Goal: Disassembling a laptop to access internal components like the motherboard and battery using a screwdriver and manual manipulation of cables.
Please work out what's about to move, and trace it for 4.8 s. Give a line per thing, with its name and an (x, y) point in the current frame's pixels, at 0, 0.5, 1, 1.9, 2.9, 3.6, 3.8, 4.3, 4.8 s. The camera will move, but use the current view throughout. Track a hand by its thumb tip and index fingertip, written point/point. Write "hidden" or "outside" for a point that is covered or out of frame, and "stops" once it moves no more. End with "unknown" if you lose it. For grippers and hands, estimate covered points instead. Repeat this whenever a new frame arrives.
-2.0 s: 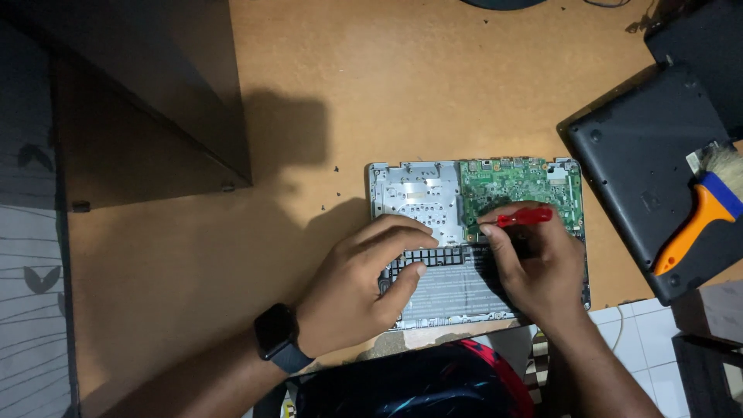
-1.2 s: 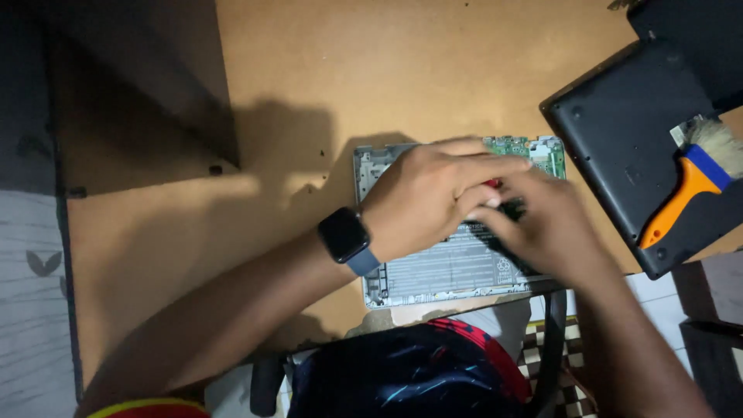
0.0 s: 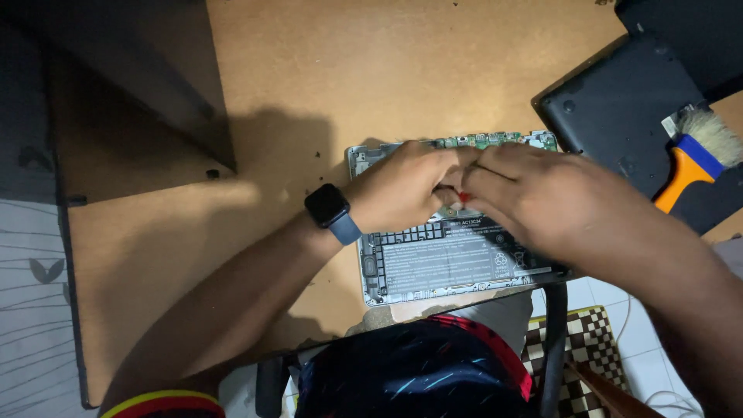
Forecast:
red-handled screwdriver: (463, 197) (456, 193) (494, 215) (559, 253) (470, 269) (488, 276) (480, 259) (505, 210) (484, 150)
tiny black screw: (320, 178) (320, 178) hidden hidden (418, 251) (423, 257) (425, 257) hidden hidden
left hand: (452, 189)/(472, 177) (436, 186)/(445, 198) (374, 104)/(439, 76) (311, 179)/(315, 185) (410, 252)/(417, 251) (414, 256)/(426, 253) (415, 258)/(430, 251) (408, 241)/(420, 196) (382, 209)/(396, 184)
right hand: (476, 209)/(468, 184) (472, 200)/(475, 179) (485, 196)/(488, 192) (579, 245)/(578, 244) (470, 277)/(475, 263) (466, 279)/(474, 265) (460, 267)/(460, 251) (477, 218)/(475, 207) (467, 165)/(467, 154)

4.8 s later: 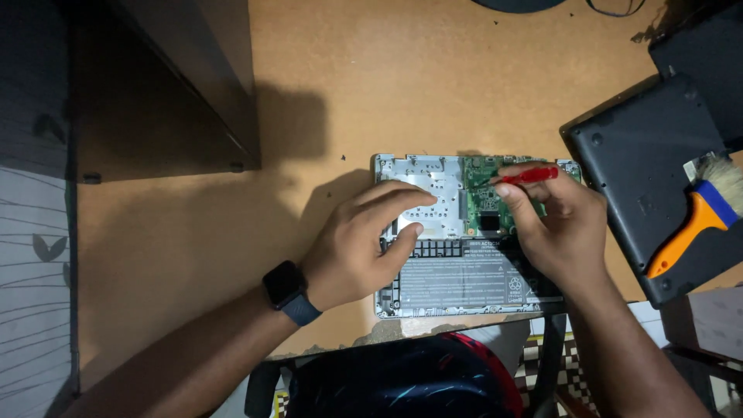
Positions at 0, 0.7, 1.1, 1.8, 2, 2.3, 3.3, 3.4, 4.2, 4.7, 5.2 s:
red-handled screwdriver: (521, 176) (511, 167) (518, 176) (517, 182) (512, 179) (509, 171) (506, 174) (504, 174) (519, 186) (598, 274) (571, 295)
left hand: (417, 226)/(433, 202) (434, 214)/(449, 193) (491, 182)/(481, 191) (496, 183)/(494, 190) (493, 180)/(503, 195) (497, 186)/(472, 185) (495, 185)/(495, 190) (501, 193)/(489, 192) (392, 88)/(424, 106) (293, 181)/(314, 190) (330, 198)/(320, 213)
right hand: (501, 189)/(502, 177) (486, 186)/(504, 181) (489, 189)/(511, 185) (511, 195)/(542, 169) (533, 191)/(527, 171) (513, 197)/(521, 151) (528, 179)/(544, 184) (503, 182)/(546, 178) (535, 177)/(520, 190) (617, 276)/(619, 274) (595, 289)/(588, 286)

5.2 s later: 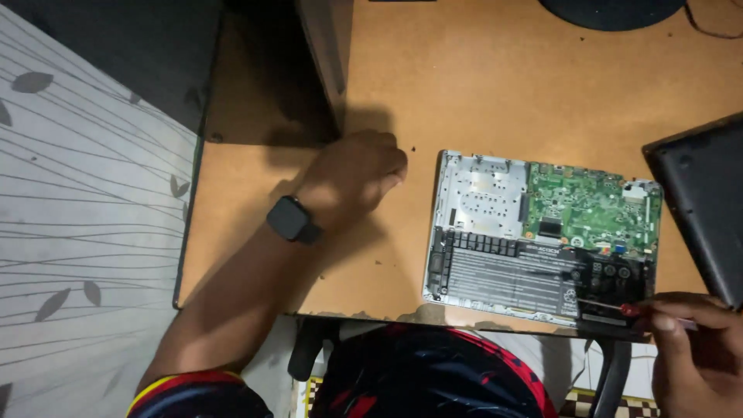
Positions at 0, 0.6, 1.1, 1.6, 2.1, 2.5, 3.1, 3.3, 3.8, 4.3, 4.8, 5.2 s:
red-handled screwdriver: (633, 310) (597, 318) (572, 323) (562, 315) (561, 320) (568, 327) (570, 292) (571, 288) (662, 275) (630, 271) (586, 250) (595, 252)
tiny black screw: hidden hidden (509, 295) (513, 285) (514, 289) (510, 302) (516, 272) (517, 268) (575, 260) (566, 247) (542, 228) (543, 229)
left hand: (399, 174)/(387, 189) (387, 178)/(383, 186) (505, 290)/(502, 282) (508, 274)/(510, 283) (510, 279)/(511, 287) (511, 291)/(514, 294) (504, 262)/(510, 269) (508, 255)/(511, 261) (490, 238)/(509, 229) (490, 229)/(504, 225) stops
right hand: (663, 306)/(654, 303) (624, 318)/(617, 312) (590, 333)/(578, 321) (587, 325)/(571, 320) (546, 326)/(566, 321) (523, 313)/(541, 311) (526, 274)/(521, 279) (524, 272)/(521, 276) (616, 264)/(608, 263) (581, 257)/(589, 250) (550, 241)/(551, 234) (555, 241)/(556, 236)

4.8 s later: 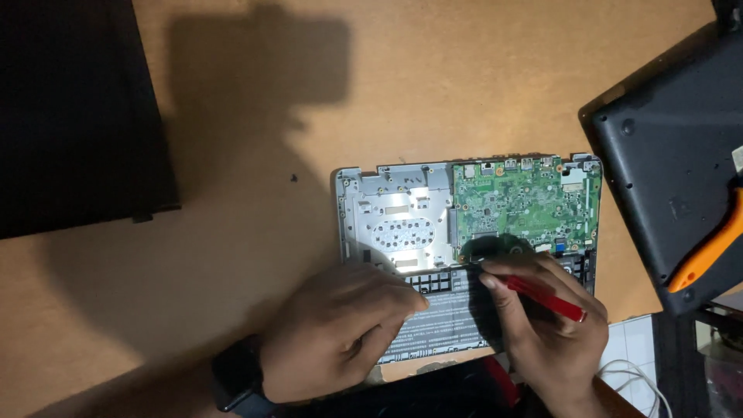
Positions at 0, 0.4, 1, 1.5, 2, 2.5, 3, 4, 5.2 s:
red-handled screwdriver: (531, 289) (541, 291) (511, 353) (485, 406) (467, 406) (480, 395) (529, 375) outside (715, 219)
tiny black screw: (476, 260) (478, 261) (445, 348) hidden hidden hidden hidden (683, 303) hidden
left hand: (402, 311)/(421, 309) (406, 312)/(423, 305) (425, 357)/(434, 354) (429, 349)/(424, 339) (428, 361)/(447, 334) (443, 410)/(464, 334) (440, 357)/(455, 326) (436, 347)/(451, 321) (446, 341)/(453, 322)
right hand: (488, 278)/(488, 269) (494, 277)/(494, 271) (454, 346)/(457, 338) (433, 368)/(436, 358) outside/(435, 351) (444, 355)/(442, 345) (484, 350)/(482, 345) (734, 324)/(727, 323) (643, 212)/(640, 211)

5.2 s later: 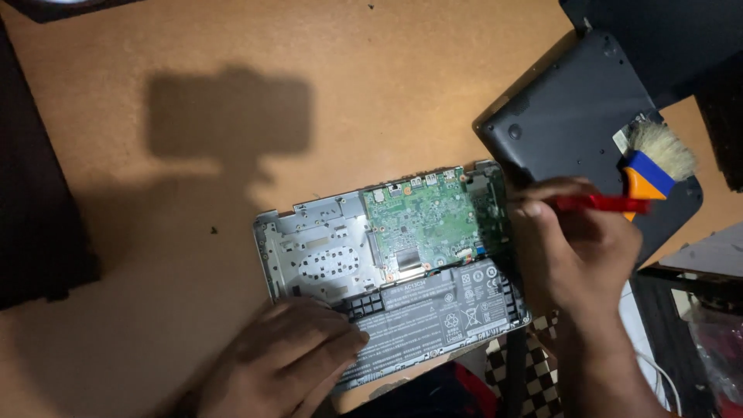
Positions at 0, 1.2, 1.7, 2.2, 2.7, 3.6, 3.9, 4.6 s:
red-handled screwdriver: (583, 202) (523, 164) (510, 165) (503, 154) (516, 164) (483, 160) (487, 167) (493, 178)
left hand: (357, 359)/(362, 339) (350, 342)/(353, 320) (343, 359)/(355, 339) (453, 196)/(453, 185) (461, 181)/(458, 188) (487, 197)/(478, 187) (485, 185)/(476, 185) (487, 182)/(483, 190)
right hand: (528, 205)/(526, 204) (480, 173)/(486, 177) (474, 174)/(490, 175) (472, 172)/(490, 175) (503, 201)/(532, 135) (496, 191)/(489, 156) (504, 186)/(497, 139) (508, 177)/(518, 173)

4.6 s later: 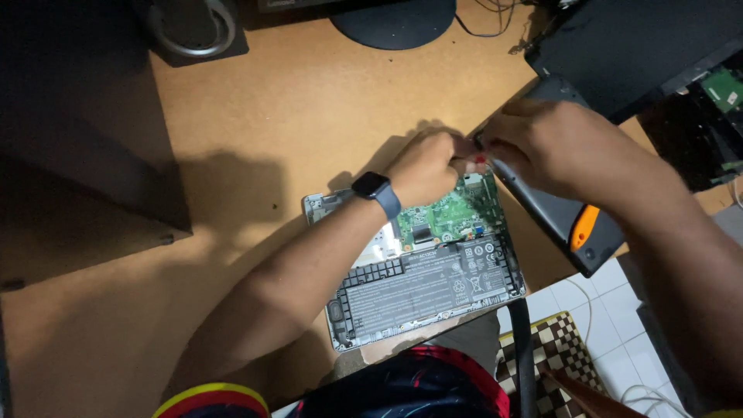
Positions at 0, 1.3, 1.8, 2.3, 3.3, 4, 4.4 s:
red-handled screwdriver: (479, 158) (474, 160) (476, 158) (481, 157) (539, 213) (529, 214) (529, 213)
left hand: (476, 165)/(475, 173) (456, 171)/(448, 185) (465, 167)/(448, 170) (457, 166)/(442, 174) (263, 227)/(269, 213) (256, 224)/(270, 218) (245, 212)/(253, 220)
right hand: (488, 150)/(495, 150) (487, 148)/(503, 149) (486, 159)/(488, 145) (496, 157)/(490, 145) (561, 216)/(556, 214) (551, 219)/(549, 215) (549, 215)/(545, 216)

